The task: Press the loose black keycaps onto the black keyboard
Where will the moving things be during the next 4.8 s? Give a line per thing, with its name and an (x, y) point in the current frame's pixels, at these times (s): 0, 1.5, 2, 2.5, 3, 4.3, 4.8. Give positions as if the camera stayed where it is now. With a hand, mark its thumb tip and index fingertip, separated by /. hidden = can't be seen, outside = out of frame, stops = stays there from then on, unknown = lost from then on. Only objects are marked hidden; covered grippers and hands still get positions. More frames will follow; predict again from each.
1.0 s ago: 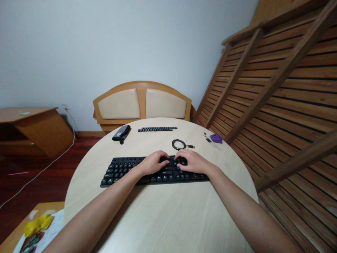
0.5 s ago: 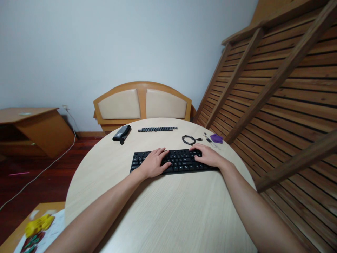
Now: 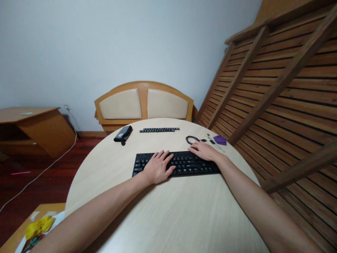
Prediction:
wide black keycap: (173, 131) (182, 143) (184, 152) stops
left hand: (175, 167)/(173, 155) (172, 167)/(171, 156) (181, 151)/(180, 148) (182, 154)/(183, 153) (182, 154)/(183, 153) (180, 158)/(183, 158) (180, 158)/(183, 158)
right hand: (188, 148)/(190, 150) (184, 145)/(182, 144) (187, 154)/(183, 153) (187, 153)/(184, 153) (187, 155)/(184, 153) (190, 157)/(186, 157) (191, 157)/(187, 158)

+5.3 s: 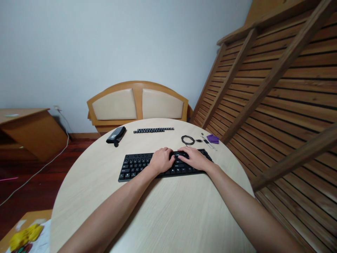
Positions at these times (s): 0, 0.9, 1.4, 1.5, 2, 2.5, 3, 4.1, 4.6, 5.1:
small black keycap: (163, 131) (164, 130) (165, 130) (165, 130) (166, 145) (171, 152) (173, 153) stops
left hand: (174, 155)/(173, 153) (165, 136)/(167, 130) (166, 134)/(167, 132) (165, 135)/(166, 135) (165, 146)/(166, 146) (170, 153)/(171, 152) (172, 156)/(173, 154) (172, 156)/(175, 155) (171, 156)/(173, 156) (171, 156)/(171, 157)
right hand: (179, 157)/(177, 151) (180, 157)/(177, 152) (180, 157)/(177, 152) (180, 157)/(177, 152) (179, 157)/(177, 152) (180, 157)/(177, 153) (178, 159)/(174, 156) stops

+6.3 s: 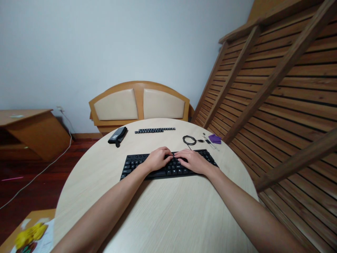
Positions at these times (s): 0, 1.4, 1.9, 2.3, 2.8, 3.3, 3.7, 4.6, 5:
small black keycap: (163, 131) (164, 131) (163, 141) (163, 149) (169, 154) stops
left hand: (172, 157)/(173, 158) (166, 138)/(167, 133) (162, 144)/(164, 145) (163, 150)/(164, 149) (169, 156)/(170, 155) (170, 158)/(172, 157) (170, 158)/(175, 157) (168, 157)/(170, 157) (168, 157)/(169, 159)
right hand: (179, 160)/(173, 158) (179, 159)/(174, 158) (178, 160)/(173, 157) (177, 164)/(174, 154) stops

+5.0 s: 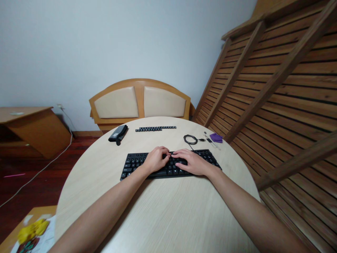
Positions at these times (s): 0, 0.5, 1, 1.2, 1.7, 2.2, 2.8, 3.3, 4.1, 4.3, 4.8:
small black keycap: (161, 129) (161, 129) (161, 129) (161, 129) (161, 129) (161, 129) (161, 129) (164, 133) (166, 150) (167, 151) (168, 155)
left hand: (169, 156)/(170, 157) (170, 157)/(172, 158) (170, 157)/(172, 158) (170, 157)/(172, 159) (166, 154)/(169, 152) (162, 144)/(164, 143) (160, 134)/(163, 128) (163, 136)/(164, 138) (165, 153)/(168, 148) (165, 155)/(168, 151) (166, 156)/(169, 154)
right hand: (177, 165)/(171, 158) (177, 165)/(171, 158) (177, 164)/(171, 158) (177, 164)/(171, 158) (177, 164)/(172, 155) (177, 164)/(172, 154) (177, 164)/(172, 153) (177, 164)/(172, 154) (172, 153)/(171, 152) (173, 156)/(171, 153) (173, 158)/(168, 155)

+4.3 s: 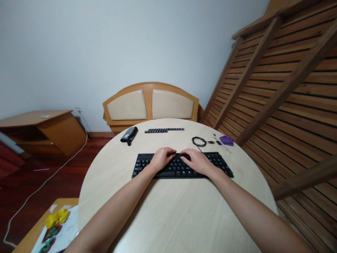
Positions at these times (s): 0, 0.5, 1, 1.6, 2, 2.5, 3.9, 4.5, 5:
left hand: (174, 156)/(177, 152) (175, 157)/(177, 155) (175, 158)/(176, 157) stops

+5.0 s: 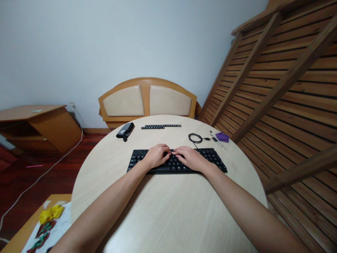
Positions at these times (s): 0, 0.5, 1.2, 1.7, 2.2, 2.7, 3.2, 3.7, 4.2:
small black keycap: (164, 128) (164, 128) (164, 128) (164, 128) (165, 126) (165, 135) (167, 147) (168, 152) (169, 152)
left hand: (170, 154)/(171, 155) (170, 154)/(171, 155) (168, 148)/(168, 149) (162, 136)/(164, 131) (166, 132)/(167, 128) (163, 137)/(164, 138) (165, 149)/(168, 148) (167, 153)/(170, 151) (167, 154)/(170, 152)

